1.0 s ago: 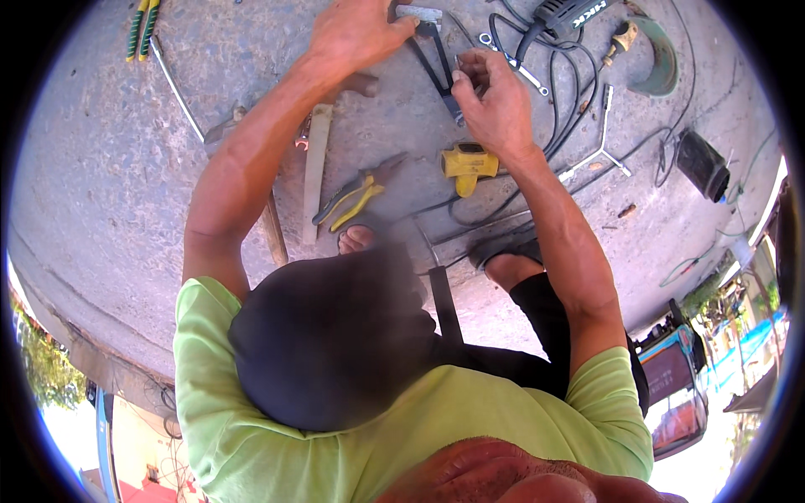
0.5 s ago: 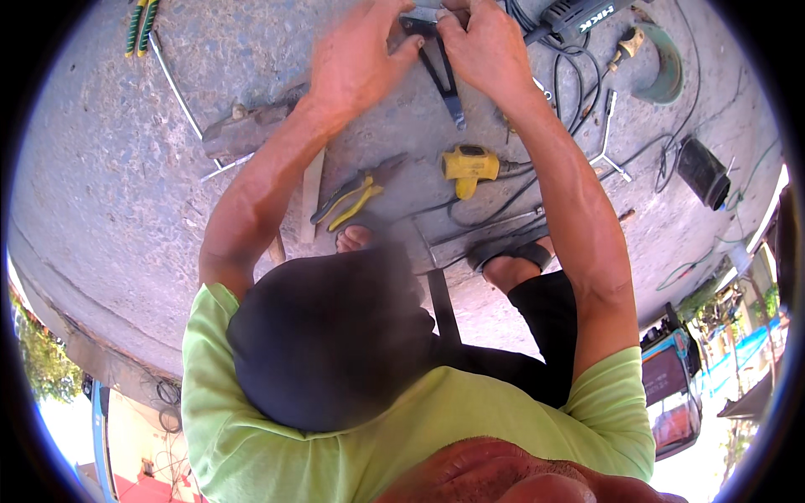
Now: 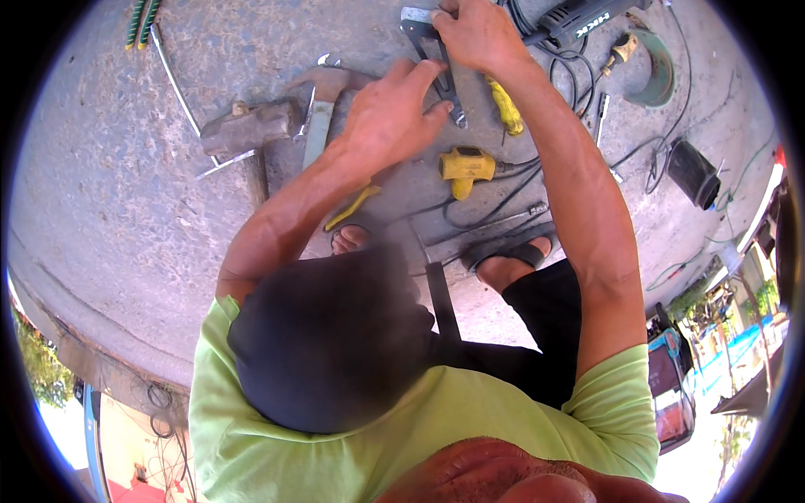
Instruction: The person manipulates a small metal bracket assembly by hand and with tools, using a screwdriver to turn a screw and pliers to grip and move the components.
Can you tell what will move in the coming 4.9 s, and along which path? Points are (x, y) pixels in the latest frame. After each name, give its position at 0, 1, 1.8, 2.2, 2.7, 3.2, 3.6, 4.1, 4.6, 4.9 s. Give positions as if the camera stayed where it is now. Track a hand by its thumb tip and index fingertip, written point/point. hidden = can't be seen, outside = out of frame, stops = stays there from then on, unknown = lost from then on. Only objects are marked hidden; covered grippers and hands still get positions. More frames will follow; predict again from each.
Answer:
left hand: (441, 106)/(438, 65) (435, 78)/(396, 25) (430, 79)/(399, 32) (430, 80)/(402, 34) (431, 81)/(402, 35) stops
right hand: (440, 12)/(452, 13) (438, 12)/(438, 31) (439, 11)/(442, 14) (440, 14)/(448, 15) (440, 15)/(448, 15) (444, 15)/(450, 9) (447, 18)/(448, 16) (445, 24)/(441, 17) (442, 26)/(438, 11) (435, 30)/(431, 19)

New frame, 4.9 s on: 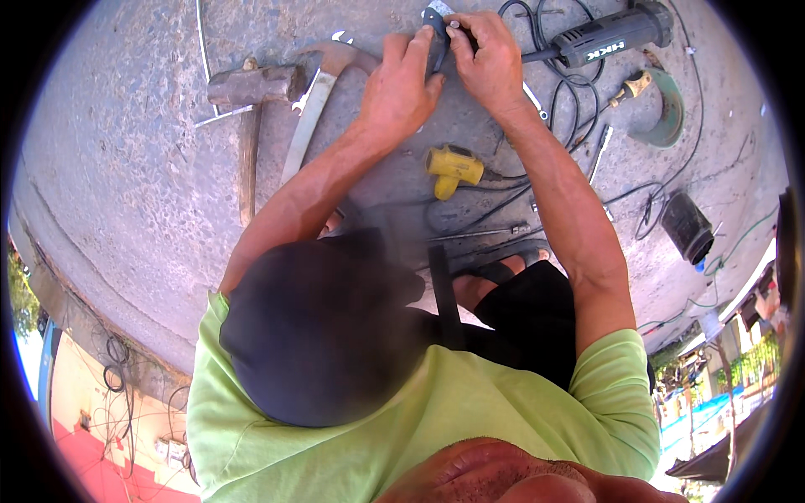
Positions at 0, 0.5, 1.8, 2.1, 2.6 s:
black metal bracket assembly with silver end: (435, 48) (435, 47) (424, 52) (420, 58) (415, 52)
claw hammer with pale handle: (312, 107) (312, 107) (321, 95) (374, 71) (366, 74)
left hand: (436, 80)/(425, 31) (447, 94)/(430, 41) (315, 145)/(311, 123) (356, 115)/(356, 77) (349, 121)/(345, 84)

